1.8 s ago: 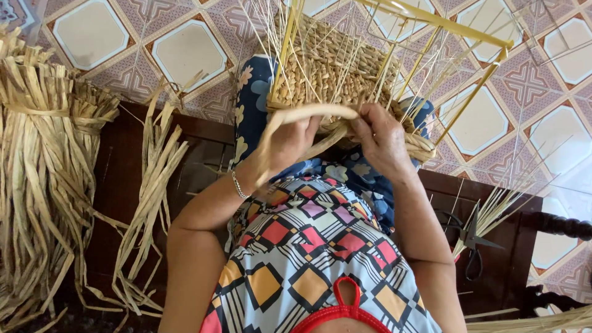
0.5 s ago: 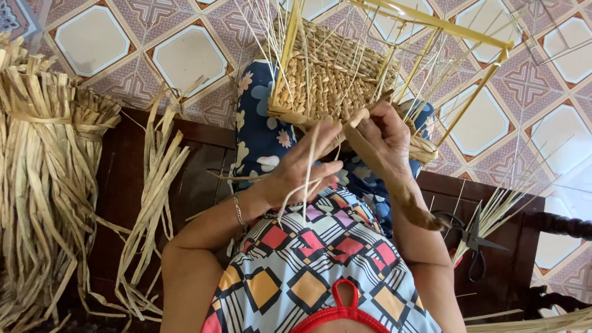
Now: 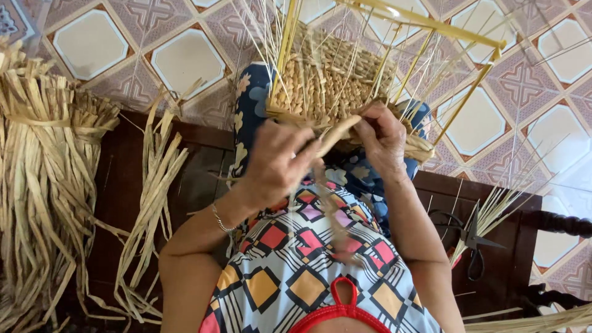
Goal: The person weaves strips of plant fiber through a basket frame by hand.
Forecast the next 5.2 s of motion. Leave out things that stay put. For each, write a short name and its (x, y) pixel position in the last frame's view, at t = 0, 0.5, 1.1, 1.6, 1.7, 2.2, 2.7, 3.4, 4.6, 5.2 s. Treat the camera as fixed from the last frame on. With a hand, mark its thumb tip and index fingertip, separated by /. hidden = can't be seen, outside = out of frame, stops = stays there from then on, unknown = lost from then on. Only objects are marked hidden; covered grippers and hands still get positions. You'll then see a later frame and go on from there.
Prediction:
working strands of dried fiber: (328, 143) (296, 154) (286, 145) (284, 150) (284, 150) (271, 146) (304, 151) (255, 133) (246, 117) (343, 111)
left hand: (325, 157)/(313, 151) (318, 150)/(314, 113) (309, 130)/(311, 116) (312, 143)/(305, 136) (307, 143)/(306, 133) (306, 143)/(307, 126) (346, 122)/(335, 102) (310, 146)/(322, 131) (274, 112)/(274, 107) (331, 105)/(329, 92)
right hand: (357, 123)/(357, 116) (340, 139)/(334, 123) (326, 129)/(335, 115) (344, 115)/(351, 107) (341, 114)/(368, 94) (338, 126)/(337, 108) (349, 124)/(344, 117) (334, 125)/(330, 115) (315, 135)/(309, 117) (341, 115)/(339, 108)

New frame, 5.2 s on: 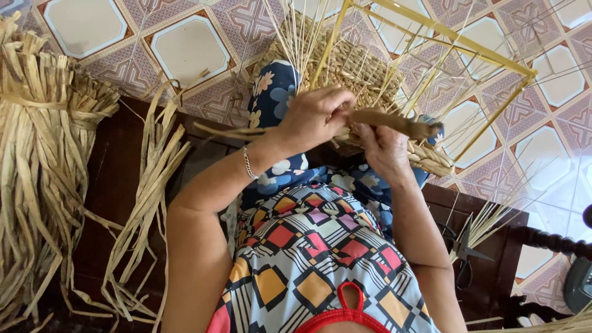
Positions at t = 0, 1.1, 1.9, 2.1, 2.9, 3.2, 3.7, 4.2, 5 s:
partly woven basket on yellow wire frame: (393, 91) (340, 94) (340, 83) (357, 85) (392, 98) (393, 97) (391, 93) stops
working strands of dried fiber: (361, 118) (290, 143) (275, 141) (267, 144) (315, 150) (306, 149) (312, 127) (258, 134) (290, 155)
long dried fiber strip: hidden hidden (135, 147) (100, 153) (217, 110) (231, 100) (219, 101) (183, 137) (233, 115)
left hand: (349, 111)/(348, 98) (249, 120)/(248, 125) (144, 109)/(145, 107) (192, 104)/(179, 91) (337, 136)/(334, 130) (310, 160)/(307, 145) (322, 120)/(319, 109) (327, 115)/(321, 105) (297, 124)/(296, 107)
right hand: (359, 122)/(358, 116) (343, 125)/(344, 129) (340, 121)/(343, 122) (339, 129)/(341, 128) (351, 123)/(356, 122) (342, 113)/(352, 99) (336, 129)/(338, 120) (344, 125)/(344, 121) (323, 117)/(325, 117)

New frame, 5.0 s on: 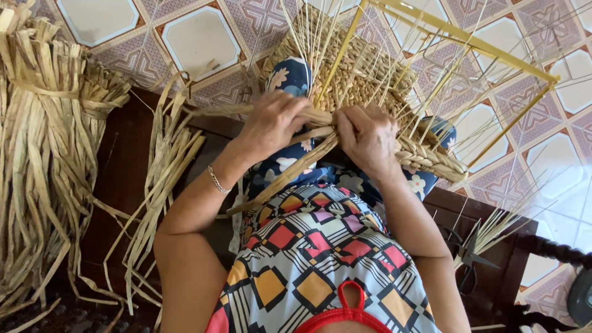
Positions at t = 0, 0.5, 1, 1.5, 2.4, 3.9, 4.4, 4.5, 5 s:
working strands of dried fiber: (301, 153) (305, 144) (295, 114) (276, 81) (282, 142) (273, 136) (266, 135) (265, 135) (279, 130)
long dried fiber strip: (245, 110) (236, 113) (221, 104) (233, 74) (343, 35) (285, 45) (146, 91) (150, 93) (178, 100)
left hand: (309, 122)/(308, 105) (313, 147)/(305, 134) (311, 107)/(308, 94) (320, 120)/(321, 112) (319, 89)/(335, 71) (220, 84)/(229, 87) (162, 75)/(202, 79) (198, 82)/(241, 101) (262, 137)/(240, 121)
right hand: (336, 116)/(338, 116) (341, 102)/(352, 96) (329, 130)/(329, 113) (333, 121)/(338, 109) (316, 114)/(323, 103) (311, 101)/(315, 101) stops

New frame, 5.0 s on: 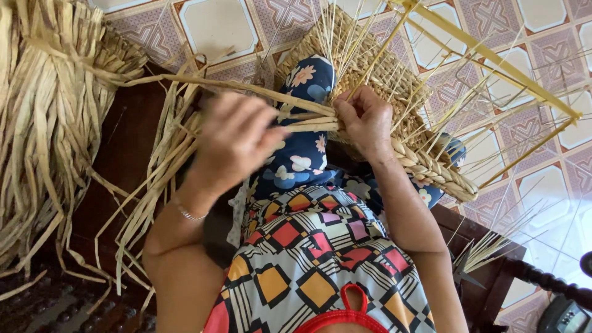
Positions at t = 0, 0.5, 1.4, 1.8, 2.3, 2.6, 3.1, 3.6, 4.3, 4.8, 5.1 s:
partly woven basket on yellow wire frame: (430, 106) (428, 106) (458, 55) (419, 28) (403, 86) (403, 89) (395, 88) (402, 87) (395, 86) (401, 89) (400, 86)
working strands of dried fiber: (301, 127) (314, 123) (374, 33) (323, 145) (360, 171) (383, 173) (382, 187) (400, 205) (396, 193) (389, 180) (385, 143)
long dried fiber strip: (204, 82) (248, 91) (311, 35) hidden hidden hidden hidden hidden hidden hidden hidden
left hand: (290, 133)/(272, 114) (322, 138)/(313, 123) (310, 69)/(307, 57) (306, 11)/outside (320, 83)/(301, 55) (381, 127)/(382, 128) (460, 159)/(456, 149) (449, 205)/(468, 198) (420, 146)/(414, 144) (442, 176)/(443, 169) (444, 143)/(443, 138)
right hand: (338, 103)/(342, 104) (336, 103)/(340, 94) (488, 58)/(483, 43) (527, 109)/(528, 90) (472, 158)/(490, 142) (464, 164)/(470, 158) (463, 169)/(464, 162) (463, 160)/(463, 161) (461, 154)/(460, 157) (460, 154)/(457, 147) (453, 163)/(452, 155)

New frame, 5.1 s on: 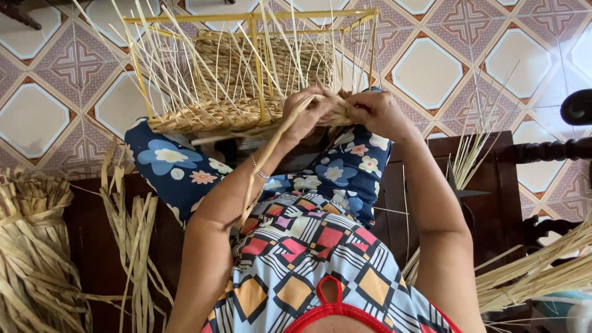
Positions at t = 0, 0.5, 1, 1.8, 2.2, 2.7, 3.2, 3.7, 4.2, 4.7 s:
working strands of dried fiber: (282, 134) (296, 140) (287, 148) (275, 166) (288, 165) (310, 102) (310, 105) (308, 139) (294, 155) (300, 160)
left hand: (331, 102)/(329, 97) (331, 110)/(331, 107) (336, 145)/(345, 131) (314, 130)/(318, 119) (327, 152)/(328, 120) (318, 110)/(315, 90) (316, 114)/(318, 115) (305, 129)/(308, 115) (291, 126)/(287, 126) (228, 135)/(224, 134)
right hand: (350, 113)/(346, 107) (351, 106)/(354, 106) (341, 113)/(341, 108) (338, 105)/(344, 109) (331, 99)/(328, 97) (333, 113)/(331, 104) (332, 110)/(330, 106) (327, 119)/(321, 109) (323, 100)/(331, 104) (328, 110)/(330, 108)

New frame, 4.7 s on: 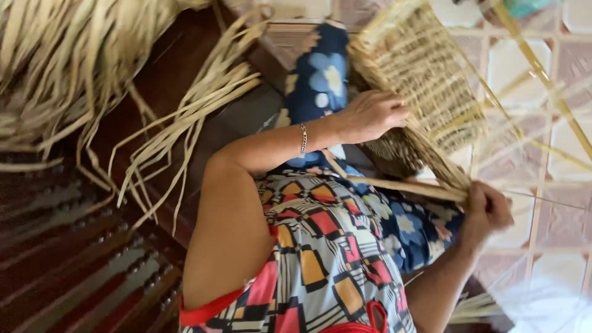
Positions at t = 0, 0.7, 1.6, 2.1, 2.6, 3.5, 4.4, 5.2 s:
partly woven basket on yellow wire frame: (467, 106) (454, 90) (477, 115) (477, 116) (483, 118) (484, 118) (476, 115) (474, 114)
working strands of dried fiber: (402, 187) (388, 181) (477, 199) (461, 198) hidden hidden hidden hidden
long dried fiber strip: hidden (207, 89) (373, 73) (383, 93) (374, 87) (392, 132) (363, 131) (347, 133)
left hand: (401, 120)/(399, 115) (255, 78)/(250, 71) (478, 196)/(479, 189) (447, 205)/(464, 186) (468, 170)/(479, 163) (452, 205)/(457, 199) (442, 198)/(439, 179) (443, 202)/(465, 199)
right hand: (475, 185)/(478, 185) (482, 185)/(476, 190) (476, 207)/(481, 208) (494, 188)/(520, 185) (475, 196)/(488, 185) (477, 184)/(485, 178) (475, 171)/(494, 166) (471, 175)/(475, 175)

